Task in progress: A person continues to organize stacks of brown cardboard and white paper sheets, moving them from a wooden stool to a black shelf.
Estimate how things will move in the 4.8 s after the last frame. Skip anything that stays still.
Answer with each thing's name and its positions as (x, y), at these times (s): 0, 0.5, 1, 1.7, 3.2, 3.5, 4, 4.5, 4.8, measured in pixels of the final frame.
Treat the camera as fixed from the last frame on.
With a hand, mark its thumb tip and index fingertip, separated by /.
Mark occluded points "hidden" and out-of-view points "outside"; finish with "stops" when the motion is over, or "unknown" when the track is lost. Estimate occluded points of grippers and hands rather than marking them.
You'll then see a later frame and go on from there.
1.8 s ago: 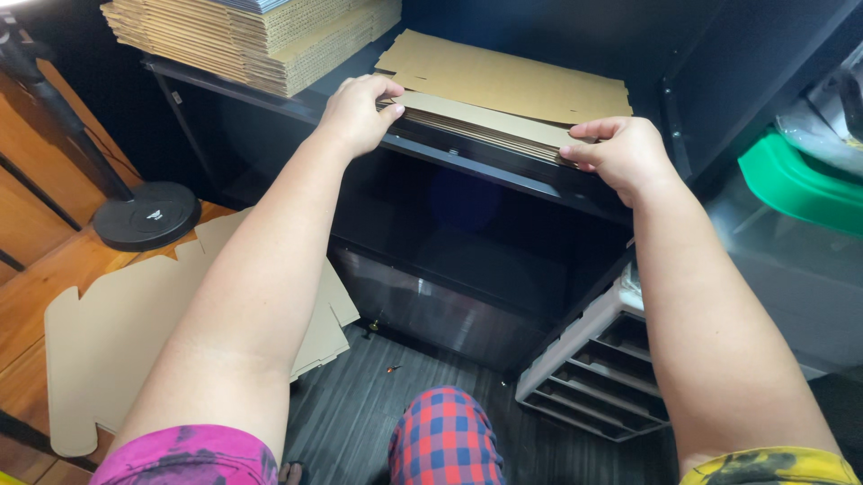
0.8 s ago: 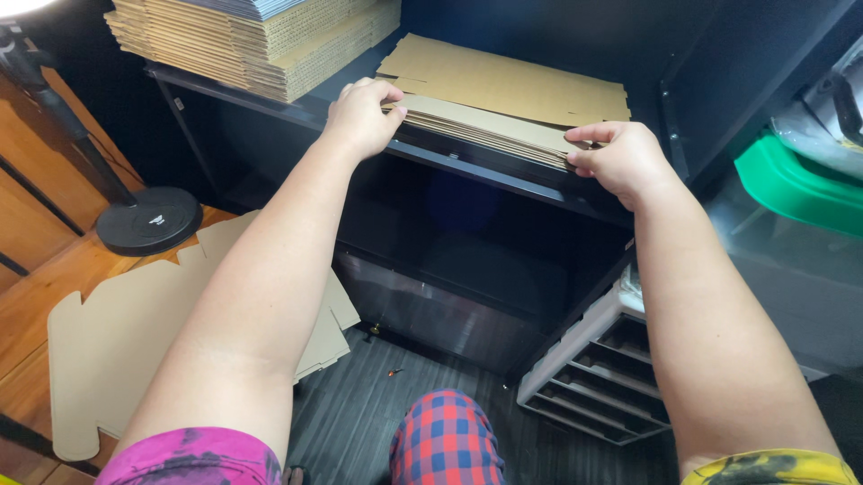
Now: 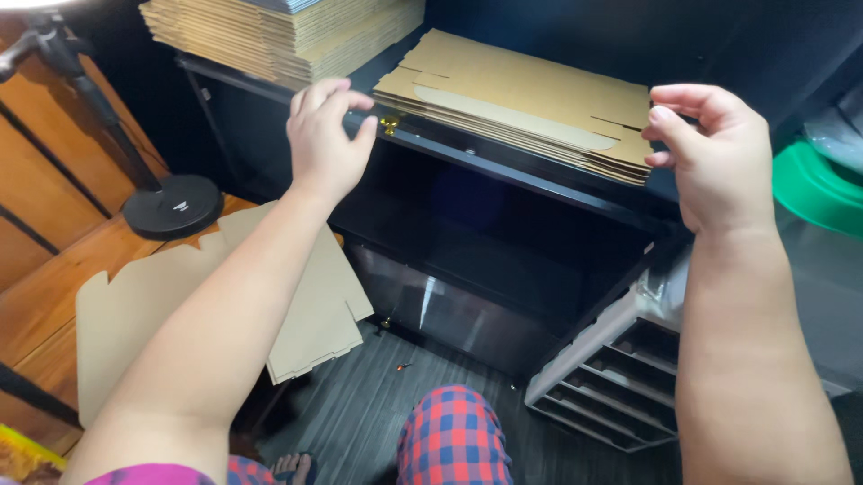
left hand: (369, 122)/(369, 111) (261, 304)/(255, 295) (258, 327)/(251, 320) (308, 364)/(285, 319) (319, 357)/(301, 323) (318, 356)/(302, 324) (318, 356)/(302, 323) (334, 349)/(317, 318) (332, 338)/(319, 317)
right hand: (650, 113)/(651, 97) (426, 223)/(424, 212) (376, 295)/(375, 290) (372, 309)/(373, 299) (373, 307)/(373, 300) (373, 304)/(373, 295) (370, 304)/(369, 293) (368, 297)/(368, 282) (369, 296)/(369, 282)

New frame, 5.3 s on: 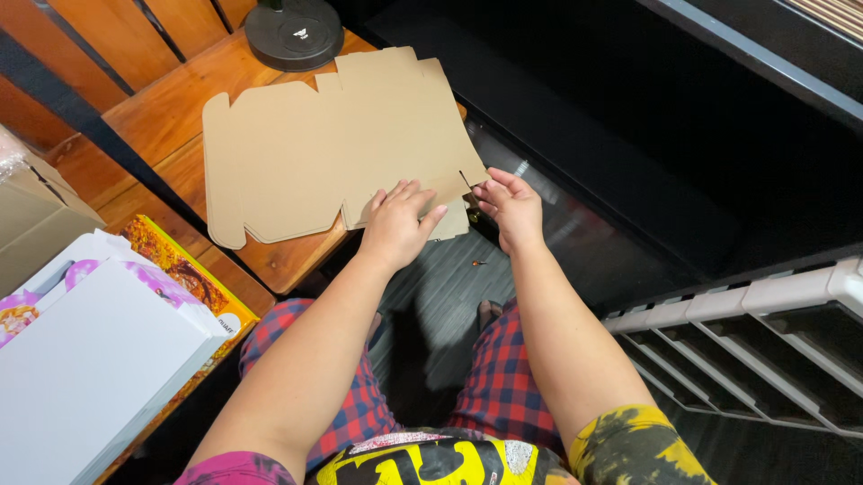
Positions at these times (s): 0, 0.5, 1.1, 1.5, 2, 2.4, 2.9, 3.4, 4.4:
brown cardboard box blank: (341, 148) (343, 147) (359, 140) (333, 138) (353, 139) (374, 132) (378, 112) (400, 115) (368, 138)
left hand: (444, 207)/(435, 193) (435, 197)/(435, 185) (370, 182)/(377, 186) (314, 193)/(316, 195) (338, 207)/(338, 214) (385, 191)/(348, 189) (398, 195)/(365, 183) (356, 165)/(351, 170) (300, 171)/(293, 174)
right hand: (490, 184)/(490, 171) (490, 182)/(491, 169) (464, 177)/(460, 170) (400, 153)/(394, 154) (386, 161)/(391, 151) (404, 164)/(411, 153) (389, 154)/(392, 148) (408, 149)/(410, 144) (448, 183)/(463, 171)

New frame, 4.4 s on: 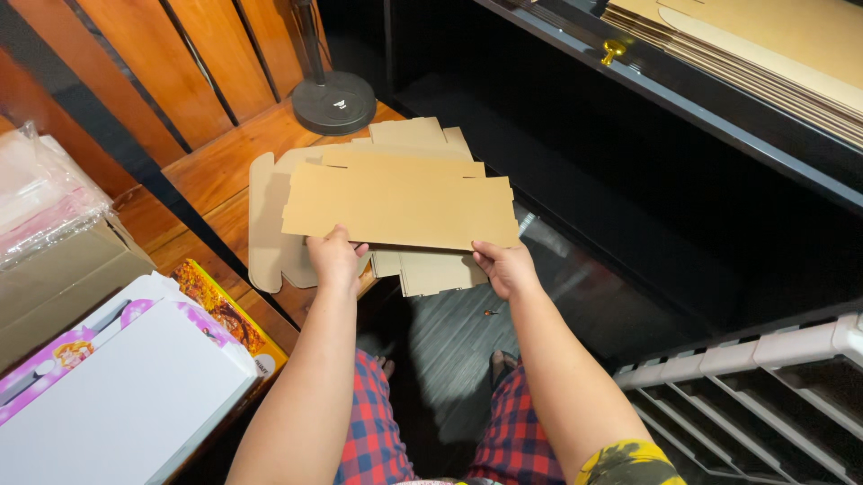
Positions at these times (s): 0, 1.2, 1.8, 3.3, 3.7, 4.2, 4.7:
brown cardboard box blank: (401, 199) (675, 10) outside (774, 40) (772, 37) (766, 44) (766, 44)
left hand: (336, 226)/(328, 229) (520, 90)/(511, 92) outside (669, 6)/outside (665, 5)/outside (625, 24)/(612, 23) (446, 209)/(442, 200)
right hand: (471, 240)/(484, 229) outside outside outside outside outside (580, 196)/(583, 196)

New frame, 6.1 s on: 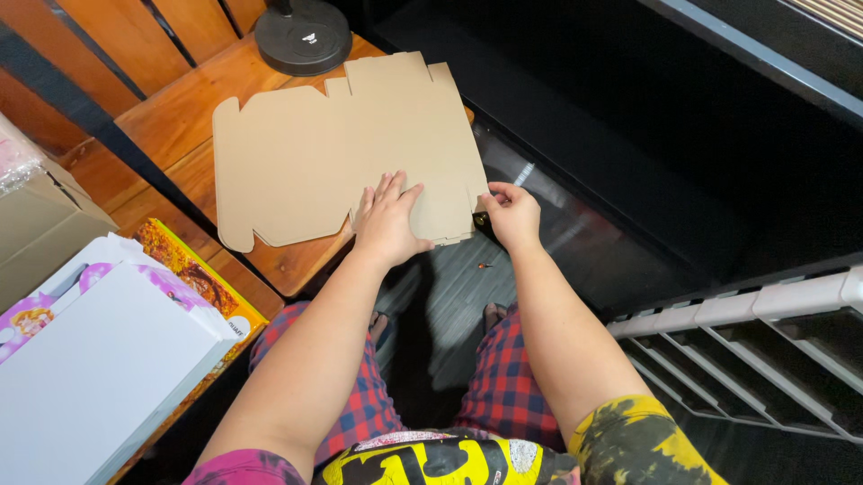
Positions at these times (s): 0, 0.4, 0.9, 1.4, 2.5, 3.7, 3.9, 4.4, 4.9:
brown cardboard box blank: (348, 155) (349, 155) (349, 154) (349, 150) (275, 132) (347, 155) (355, 166) (366, 116) (354, 136)
left hand: (434, 248)/(419, 189) (433, 246)/(420, 190) (437, 234)/(438, 203) (438, 228)/(438, 201) (260, 154)/(247, 149) (259, 150)/(261, 154) (290, 158)/(283, 159) (335, 154)/(319, 155) (354, 168)/(338, 173)
right hand: (484, 197)/(491, 188) (482, 198)/(491, 187) (486, 196)/(493, 184) (485, 182)/(492, 173) (317, 193)/(314, 179) (428, 172)/(427, 135) (443, 176)/(432, 140) (492, 154)/(466, 149) (430, 165)/(437, 169)

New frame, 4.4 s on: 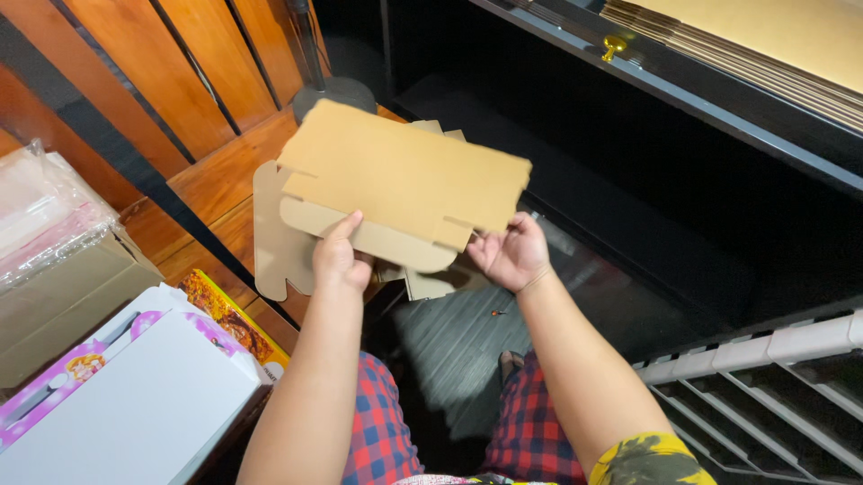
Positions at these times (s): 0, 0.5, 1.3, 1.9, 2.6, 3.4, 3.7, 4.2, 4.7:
brown cardboard box blank: (401, 182) (385, 196) (397, 198) (403, 199) (700, 9) outside outside outside outside
left hand: (363, 211)/(347, 212) (378, 222)/(361, 227) (340, 237)/(310, 214) (337, 255)/(316, 224) (481, 151)/(461, 86) outside outside outside (690, 17)/outside
right hand: (506, 210)/(482, 205) (447, 219)/(453, 222) (463, 231)/(501, 210) (471, 233)/(479, 206) (744, 182)/(780, 112) outside outside outside outside

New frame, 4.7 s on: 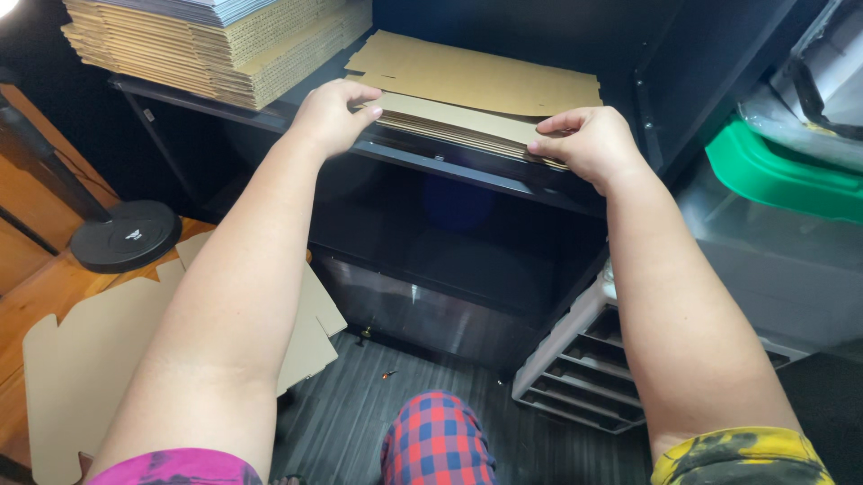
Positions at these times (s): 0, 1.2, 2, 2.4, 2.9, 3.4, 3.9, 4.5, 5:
brown cardboard box blank: (472, 86) (455, 115) (455, 115) hidden hidden hidden hidden hidden hidden
brown cardboard box blank: (151, 339) (151, 339) (151, 339) (151, 339) (151, 339) (141, 354) (140, 350) (118, 355) (106, 347)
left hand: (375, 108)/(379, 93) (350, 123)/(341, 88) (261, 363)/(251, 340) (248, 382)/(230, 350) (252, 393)/(228, 355) (270, 406)/(237, 351) (278, 410)/(241, 349) (279, 366)/(236, 320) (183, 398)/(160, 381)
right hand: (525, 150)/(539, 133) (526, 112)/(528, 108) (313, 308)/(307, 299) (339, 319)/(344, 309) (341, 323)/(344, 312) (340, 321)/(342, 309) (341, 315)/(340, 306) (286, 296)/(285, 283) (214, 319)/(219, 322)

